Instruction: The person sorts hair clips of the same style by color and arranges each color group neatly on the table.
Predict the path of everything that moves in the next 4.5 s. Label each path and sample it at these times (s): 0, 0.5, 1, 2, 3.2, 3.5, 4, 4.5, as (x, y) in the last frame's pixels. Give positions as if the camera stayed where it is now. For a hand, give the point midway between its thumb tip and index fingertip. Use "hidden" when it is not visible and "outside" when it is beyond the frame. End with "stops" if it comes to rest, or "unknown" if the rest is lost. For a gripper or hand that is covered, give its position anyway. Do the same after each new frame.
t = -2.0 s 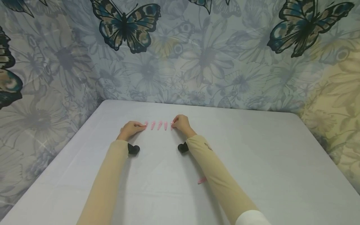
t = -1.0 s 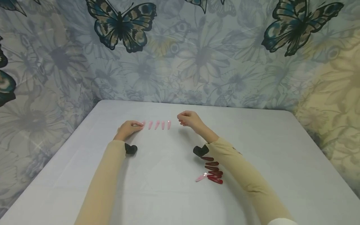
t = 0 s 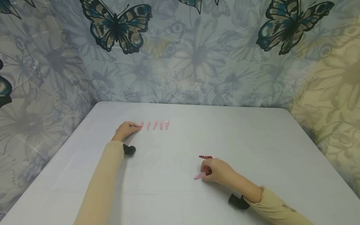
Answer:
pink hair clip: (200, 176) (199, 178) (197, 170) (196, 137) (175, 124) stops
right hand: (209, 177) (207, 176) (206, 172) (200, 137) (180, 123) (179, 124) (179, 125) (182, 123)

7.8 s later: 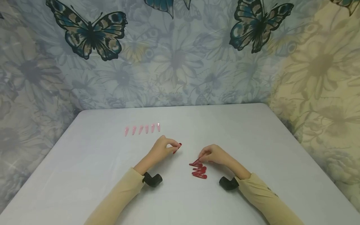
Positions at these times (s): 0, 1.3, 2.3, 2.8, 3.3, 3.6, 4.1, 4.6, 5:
red hair clip: (177, 148) (124, 146) stops
red hair clip: (197, 161) (197, 162) (197, 154) (189, 145) (161, 141) (147, 140) (138, 143) (131, 145) (130, 144)
left hand: (184, 148) (128, 146) (127, 146) (127, 147) (127, 147) (127, 147) (126, 147) (126, 147) (129, 147)
right hand: (204, 161) (205, 160) (206, 154) (193, 142) (165, 139) (152, 138) (143, 141) (136, 143) (136, 142)

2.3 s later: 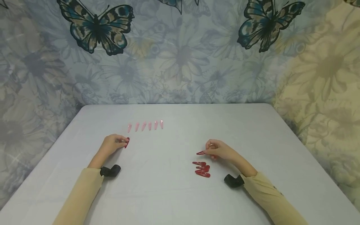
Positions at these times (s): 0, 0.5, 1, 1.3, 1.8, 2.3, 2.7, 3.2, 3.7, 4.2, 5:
red hair clip: (201, 153) (193, 144) (165, 139) (151, 137) (141, 140) (134, 142) stops
right hand: (210, 153) (198, 141) (169, 137) (156, 135) (147, 138) (140, 140) (140, 139) (139, 140) (140, 139) (151, 130) (203, 139)

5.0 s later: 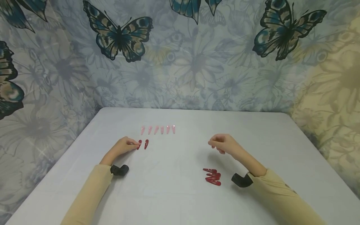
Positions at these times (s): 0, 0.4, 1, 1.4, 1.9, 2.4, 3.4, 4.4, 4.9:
red hair clip: (210, 171) (210, 170) (210, 173) (211, 157) (205, 157) (195, 150) (164, 142) (154, 143) (154, 143)
right hand: (214, 145) (218, 171) (219, 174) (216, 160) (211, 159) (199, 150) (169, 141) (159, 142) (158, 142)

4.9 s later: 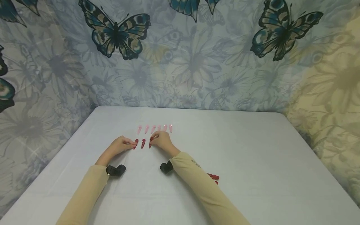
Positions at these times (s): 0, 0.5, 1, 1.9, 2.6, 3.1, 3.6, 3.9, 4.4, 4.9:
red hair clip: (210, 178) (210, 178) (210, 178) (210, 178) (210, 178) (210, 177) (212, 169) (213, 168) (206, 156) (193, 147)
right hand: (155, 142) (155, 143) (157, 136) (207, 145) (218, 178) (219, 179) (222, 169) (218, 167) (211, 155) (198, 146)

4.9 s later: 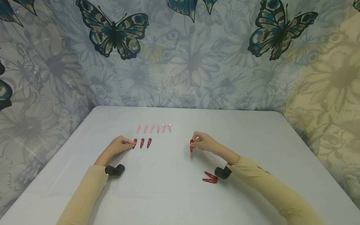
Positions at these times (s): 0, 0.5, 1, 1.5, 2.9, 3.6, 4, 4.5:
red hair clip: (192, 146) (175, 143) (161, 140) (156, 142) stops
right hand: (197, 145) (179, 141) (166, 138) (160, 141) (164, 138) (198, 142) (217, 180) (216, 183)

